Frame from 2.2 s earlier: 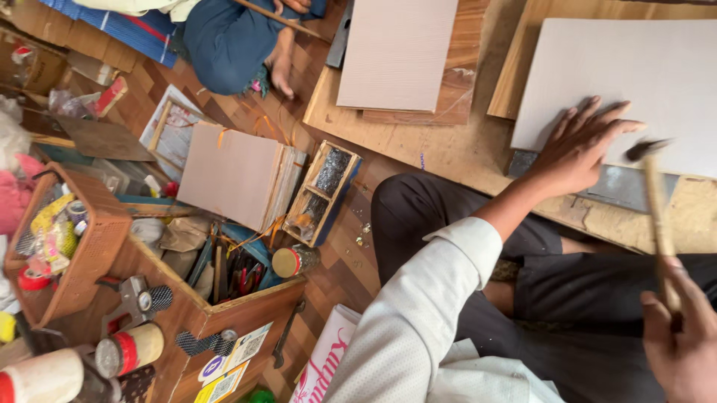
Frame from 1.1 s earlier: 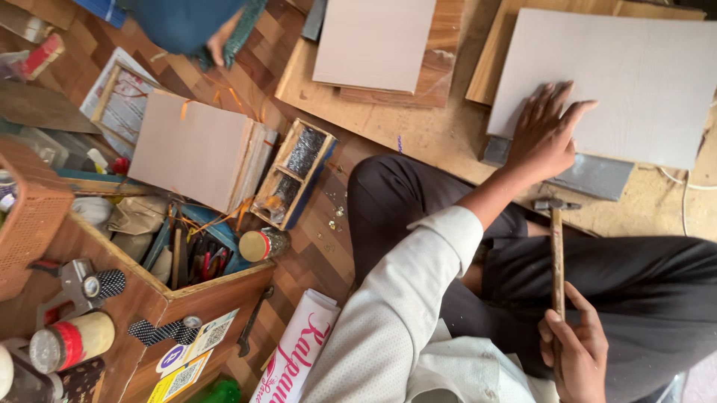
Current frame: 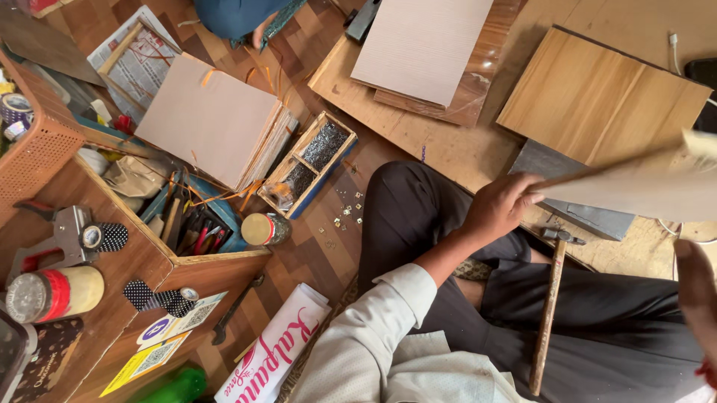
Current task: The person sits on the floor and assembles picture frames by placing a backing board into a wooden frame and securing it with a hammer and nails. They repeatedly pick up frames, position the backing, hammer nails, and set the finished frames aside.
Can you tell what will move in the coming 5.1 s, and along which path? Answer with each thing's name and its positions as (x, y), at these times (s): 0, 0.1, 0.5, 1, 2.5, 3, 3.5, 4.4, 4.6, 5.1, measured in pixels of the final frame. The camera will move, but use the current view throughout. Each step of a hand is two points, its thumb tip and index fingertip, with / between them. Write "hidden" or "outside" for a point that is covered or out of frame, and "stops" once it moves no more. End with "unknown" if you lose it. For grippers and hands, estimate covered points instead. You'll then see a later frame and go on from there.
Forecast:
wooden-handled hammer: (549, 305) (549, 305) (549, 305) (549, 305) (549, 305) (549, 305) (549, 305) (552, 297) (553, 301) (608, 253)
wooden picture frame with grey backing board: (633, 185) (620, 211) (626, 227) (621, 92) (577, 125) (592, 122) (586, 118) (587, 128) (582, 130) (566, 132)
left hand: (540, 193)/(536, 185) (541, 200)/(542, 189) (549, 209)/(552, 193) (444, 144)/(445, 128) (318, 157)/(323, 152) unknown
right hand: (672, 264)/(690, 252) (666, 246)/(682, 233) (676, 227)/(689, 213) (682, 212)/(694, 199) (595, 203)/(604, 197) (595, 205)/(601, 198) (599, 206)/(604, 200) (549, 297)/(583, 262) (549, 326)/(584, 286) (606, 302)/(634, 271)

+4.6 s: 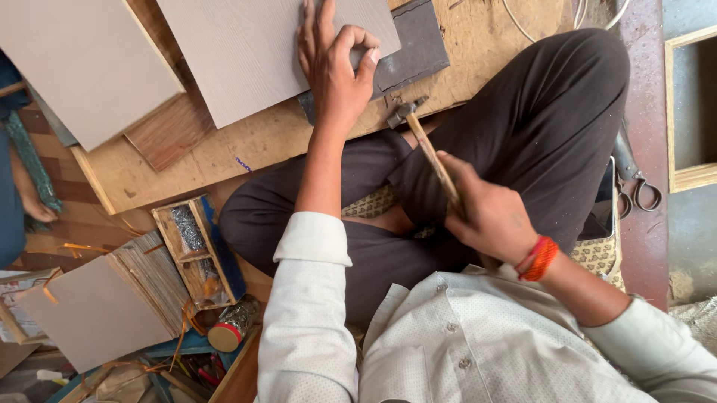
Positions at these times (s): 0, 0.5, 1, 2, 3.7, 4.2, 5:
wooden-handled hammer: (443, 177) (436, 100) (469, 83) (450, 109) (446, 149) (449, 126) (418, 101)
wooden picture frame with grey backing board: (274, 34) (268, 49) (272, 50) (272, 48) (249, 43) (249, 43) (311, 19)
left hand: (375, 48)/(367, 49) (376, 52)/(364, 49) (367, 51)/(362, 37) (355, 57)/(355, 17) (188, 192)/(182, 188) (144, 199)/(131, 194) (267, 80)/(263, 77)
right hand: (449, 214)/(443, 153) (467, 156)/(456, 113) (476, 151)/(473, 122) (459, 166)/(454, 139) (448, 214)/(461, 171) (450, 195)/(459, 159) (433, 166)/(436, 122)

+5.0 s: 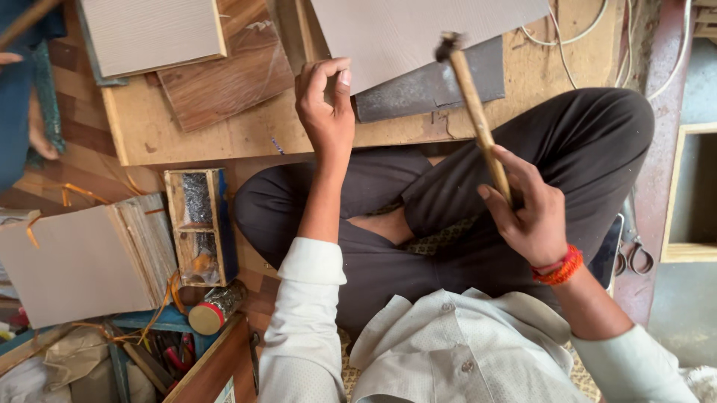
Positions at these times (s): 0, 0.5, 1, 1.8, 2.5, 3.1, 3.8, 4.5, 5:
wooden-handled hammer: (479, 125) (435, 115) (428, 123) (435, 133) (475, 146) (495, 135) (508, 138) (475, 132) (481, 128)
wooden picture frame with grey backing board: (420, 25) (411, 39) (410, 42) (412, 53) (412, 55) (373, 96) (373, 96) (365, 74) (363, 70)
left hand: (348, 71)/(345, 67) (375, 80)/(369, 78) (360, 81)/(356, 59) (360, 84)/(358, 63) (363, 100)/(356, 78) (204, 219)/(204, 206) (195, 174)/(189, 161) (414, 85)/(404, 83) (408, 86)/(402, 79)
right hand: (486, 189)/(502, 147) (465, 172)/(461, 137) (467, 172)/(456, 140) (461, 184)/(449, 148) (491, 194)/(497, 158) (498, 185)/(514, 150) (504, 186)/(524, 151) (504, 188)/(500, 153) (505, 196)/(506, 164)

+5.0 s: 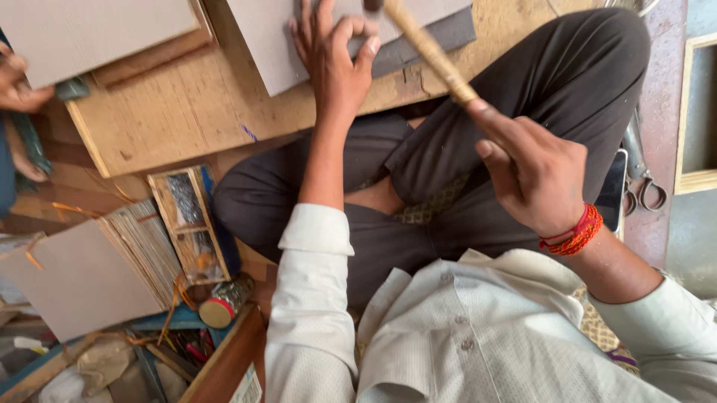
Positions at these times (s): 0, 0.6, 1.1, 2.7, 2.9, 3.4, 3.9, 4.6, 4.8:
wooden-handled hammer: (446, 69) (444, 82) (461, 103) outside outside outside outside (437, 96) (436, 101)
wooden picture frame with grey backing board: (319, 28) (336, 19) outside outside outside outside outside outside (367, 27)
left hand: (373, 39)/(363, 31) (356, 46)/(347, 7) (324, 52)/(307, 9) (204, 185)/(195, 178) (185, 227)/(180, 220) (147, 142)/(132, 131) unknown
right hand: (484, 142)/(478, 106) (474, 144)/(464, 106) (484, 165)/(484, 119) outside outside (585, 57)/outside (598, 53)/outside (467, 156)/(471, 122) (464, 159)/(461, 121)

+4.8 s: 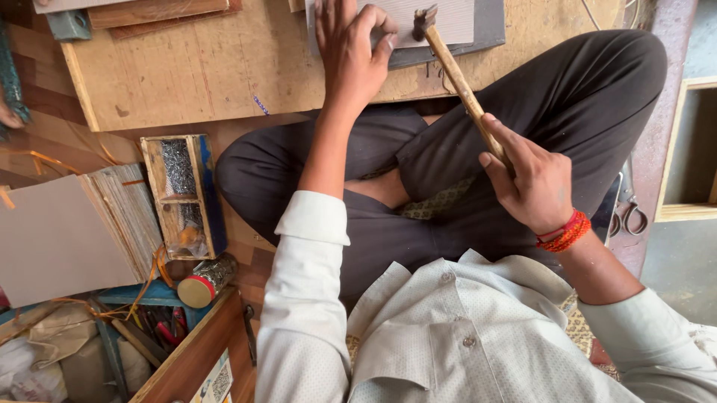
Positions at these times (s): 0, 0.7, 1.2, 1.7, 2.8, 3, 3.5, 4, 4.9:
wooden-handled hammer: (465, 94) (460, 80) (470, 86) (479, 105) (469, 81) (450, 80) (475, 73) (448, 83) (459, 96)
wooden picture frame with grey backing board: (398, 13) (389, 1) (397, 17) (367, 45) (402, 34) (391, 34) (398, 27) (384, 31) (384, 33)
left hand: (396, 32)/(383, 27) (377, 37)/(380, 16) (388, 29)/(375, 27) (353, 32)/(340, 38) (394, 32)/(382, 23) (393, 34)/(382, 22) (384, 33)/(379, 18) (379, 37)/(374, 3) (378, 41)/(376, 14)
right hand: (484, 157)/(489, 117) (489, 150)/(492, 116) (488, 156)/(494, 121) (488, 158)/(495, 121) (489, 147)/(491, 108) (482, 146)/(479, 108) (490, 144)/(496, 109) (475, 144)/(472, 113) (482, 173)/(478, 127)

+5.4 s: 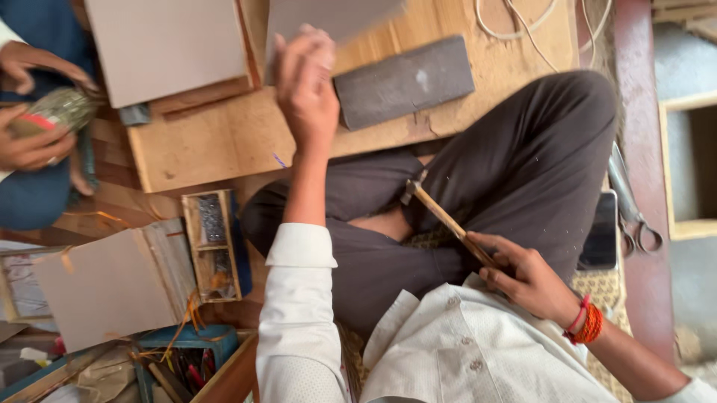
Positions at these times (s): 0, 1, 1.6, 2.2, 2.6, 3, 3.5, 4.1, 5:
wooden-handled hammer: (454, 227) (459, 247) stops
wooden picture frame with grey backing board: (330, 17) (469, 44) (407, 118) (430, 58) (425, 71) (441, 61) (389, 96) (410, 126) (379, 108)
small brass frame hanger: hidden hidden hidden hidden hidden hidden (265, 190) (374, 105) (365, 71)
left hand: (321, 55)/(328, 46) (318, 128)/(297, 104) (348, 163)/(318, 146) (268, 273)/(258, 265) (277, 276)/(275, 272) (273, 278)/(267, 271) (257, 201)/(240, 205) (359, 112)/(340, 120) (344, 104)/(345, 100)
right hand: (484, 272)/(473, 235) (605, 65)/(605, 47) unknown

